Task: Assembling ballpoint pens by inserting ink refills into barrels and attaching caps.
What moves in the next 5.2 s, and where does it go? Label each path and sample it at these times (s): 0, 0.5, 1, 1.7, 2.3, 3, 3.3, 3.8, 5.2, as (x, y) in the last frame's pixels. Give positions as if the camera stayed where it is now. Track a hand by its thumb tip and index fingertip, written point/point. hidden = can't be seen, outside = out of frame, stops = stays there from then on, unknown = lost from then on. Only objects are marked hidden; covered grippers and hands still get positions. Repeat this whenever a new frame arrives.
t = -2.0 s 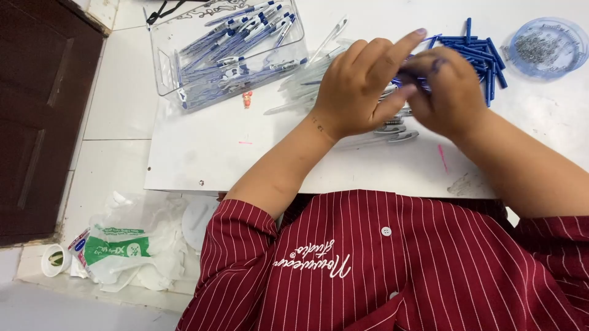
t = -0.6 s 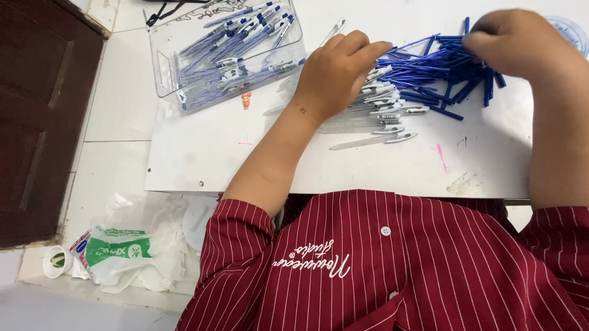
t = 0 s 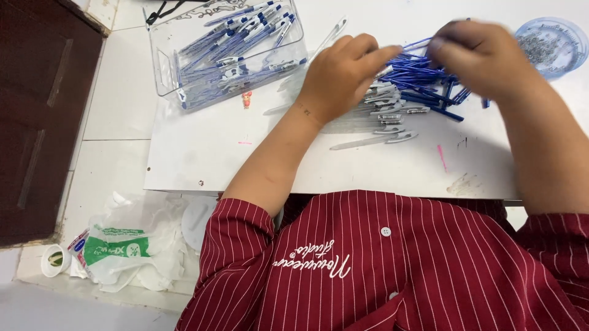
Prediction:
clear pen with white clip: (385, 66) (376, 54) (367, 52) hidden hidden hidden hidden hidden hidden
clear pen with white clip: hidden hidden hidden hidden hidden hidden outside (367, 68) (404, 53)
left hand: (373, 62)/(397, 51) (365, 54)/(386, 43) (397, 60)/(408, 72) (393, 82)/(406, 64) (296, 21)/(268, 69) (294, 20)/(263, 55) (321, 12)/(311, 5) (383, 80)/(413, 24) (374, 59)/(408, 48)
right hand: (433, 46)/(431, 53) (446, 46)/(452, 61) (427, 32)/(404, 88) outside/(534, 29) (514, 2)/(533, 31) (506, 2)/(522, 28) outside (408, 78)/(412, 70) (440, 48)/(433, 47)

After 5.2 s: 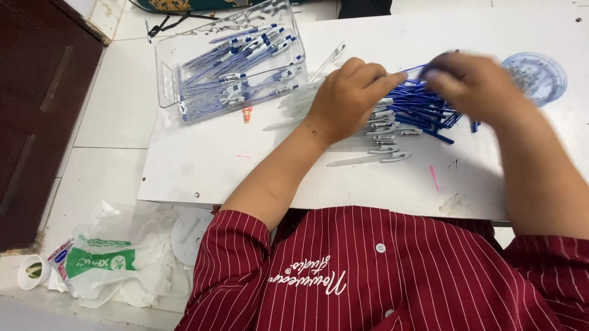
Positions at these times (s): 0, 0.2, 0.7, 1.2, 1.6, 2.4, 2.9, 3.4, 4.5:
clear pen with white clip: (398, 79) (396, 88) (369, 69) (370, 71) (378, 75) hidden hidden hidden hidden
clear pen with white clip: hidden hidden hidden hidden hidden hidden hidden (271, 36) (398, 83)
left hand: (369, 83)/(401, 75) (375, 88)/(403, 79) (351, 71)/(378, 56) (401, 95)/(416, 92) (401, 90)/(415, 94) (284, 32)/(266, 23) (286, 44)/(264, 95) (282, 39)/(257, 69) (366, 96)/(405, 79)
right hand: (430, 77)/(424, 75) (411, 87)/(412, 89) (475, 58)/(463, 58) (436, 52)/(416, 98) (420, 63)/(419, 105) (517, 30)/(521, 51) (487, 34)/(503, 66) (493, 24)/(505, 30) (421, 81)/(413, 90)

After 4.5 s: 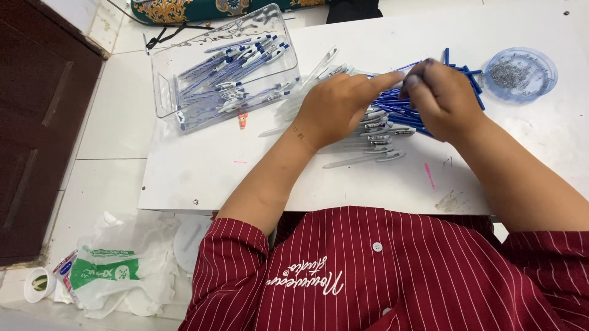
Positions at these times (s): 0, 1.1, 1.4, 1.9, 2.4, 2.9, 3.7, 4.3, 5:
clear pen with white clip: (390, 83) (376, 90) (369, 89) (355, 80) (362, 83) (336, 71) (372, 88) (332, 58) hidden
left hand: (359, 97)/(396, 78) (377, 91)/(398, 104) (365, 89)/(397, 96) (364, 85)/(393, 95) (346, 86)/(387, 85) (330, 76)/(369, 68) (387, 90)/(401, 104) (350, 71)/(345, 54) (288, 49)/(261, 87)
right hand: (413, 80)/(405, 89) (403, 66)/(399, 122) (404, 70)/(412, 106) (400, 73)/(391, 106) (401, 81)/(411, 106) (405, 91)/(407, 82) (401, 73)/(413, 108) (494, 42)/(505, 50) (488, 37)/(499, 63)

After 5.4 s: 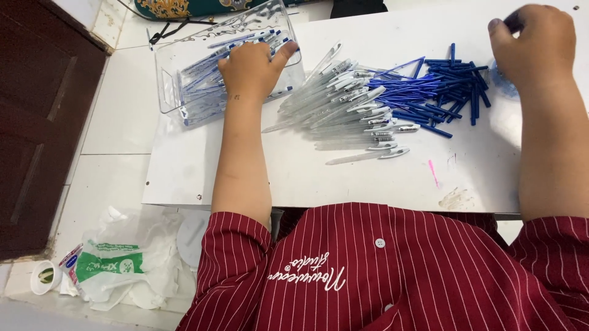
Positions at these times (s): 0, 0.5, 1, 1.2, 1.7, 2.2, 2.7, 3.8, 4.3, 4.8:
clear pen with white clip: (272, 44) (380, 82) (385, 87) (387, 84) (372, 92) (376, 88) (366, 81) (357, 68) (365, 73) (373, 85)
left hand: (295, 42)/(267, 73) (379, 89)/(376, 81) (385, 92)/(385, 85) (380, 89)/(400, 71) (368, 89)/(386, 73) (360, 84)/(401, 80) (371, 83)/(395, 95) (375, 83)/(400, 86) (389, 82)/(406, 90) (372, 85)/(403, 86)
right hand: (495, 19)/(503, 29) (412, 72)/(411, 71) (412, 80)/(409, 80) (414, 71)/(415, 72) (472, 54)/(468, 63) (422, 58)/(404, 83) (411, 62)/(394, 100) (424, 52)/(398, 81) (409, 64)/(411, 99) (410, 74)/(401, 85)

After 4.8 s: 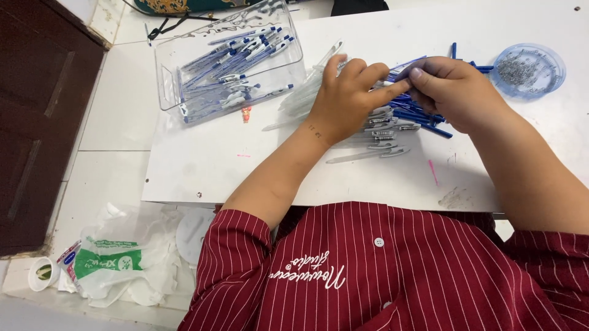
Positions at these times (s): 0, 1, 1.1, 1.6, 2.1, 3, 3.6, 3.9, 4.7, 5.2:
clear pen with white clip: hidden hidden hidden hidden (255, 15) (382, 73) (358, 63) (350, 58) (376, 77) (344, 51)
left hand: (374, 83)/(405, 83) (280, 41)/(259, 90) (282, 41)/(266, 96) (284, 45)/(259, 86) (254, 33)/(258, 37) (372, 80)/(373, 76) (358, 70)/(350, 70) (351, 65)/(344, 66) (364, 69)/(386, 76) (340, 53)/(352, 49)
right hand: (413, 71)/(404, 83) (497, 39)/(515, 50) (495, 37)/(514, 53) (479, 41)/(497, 51) unknown

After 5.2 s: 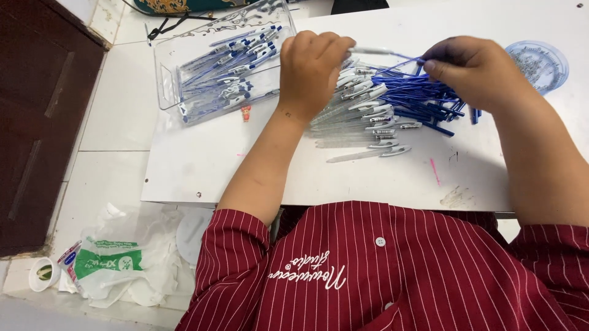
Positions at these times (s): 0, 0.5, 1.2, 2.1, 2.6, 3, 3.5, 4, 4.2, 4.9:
clear pen with white clip: (344, 50) (339, 41) (354, 70) hidden hidden hidden hidden hidden hidden hidden
clear pen with white clip: hidden hidden hidden hidden hidden (269, 30) (378, 72) (381, 89) (382, 87) (362, 76)
left hand: (341, 51)/(352, 47) (333, 48)/(342, 41) (354, 74)/(359, 69) (283, 41)/(260, 86) (284, 41)/(267, 91) (283, 27)/(254, 50) (379, 79)/(370, 74) (390, 91)/(384, 84) (390, 88)/(386, 82) (344, 76)/(374, 59)
right hand: (428, 67)/(422, 61) (434, 64)/(429, 59) (438, 53)/(431, 57) (498, 37)/(519, 49) (484, 43)/(505, 52) (484, 25)/(499, 1) (414, 73)/(413, 64) (408, 88)/(406, 89) (411, 87)/(408, 94) (467, 64)/(462, 77)

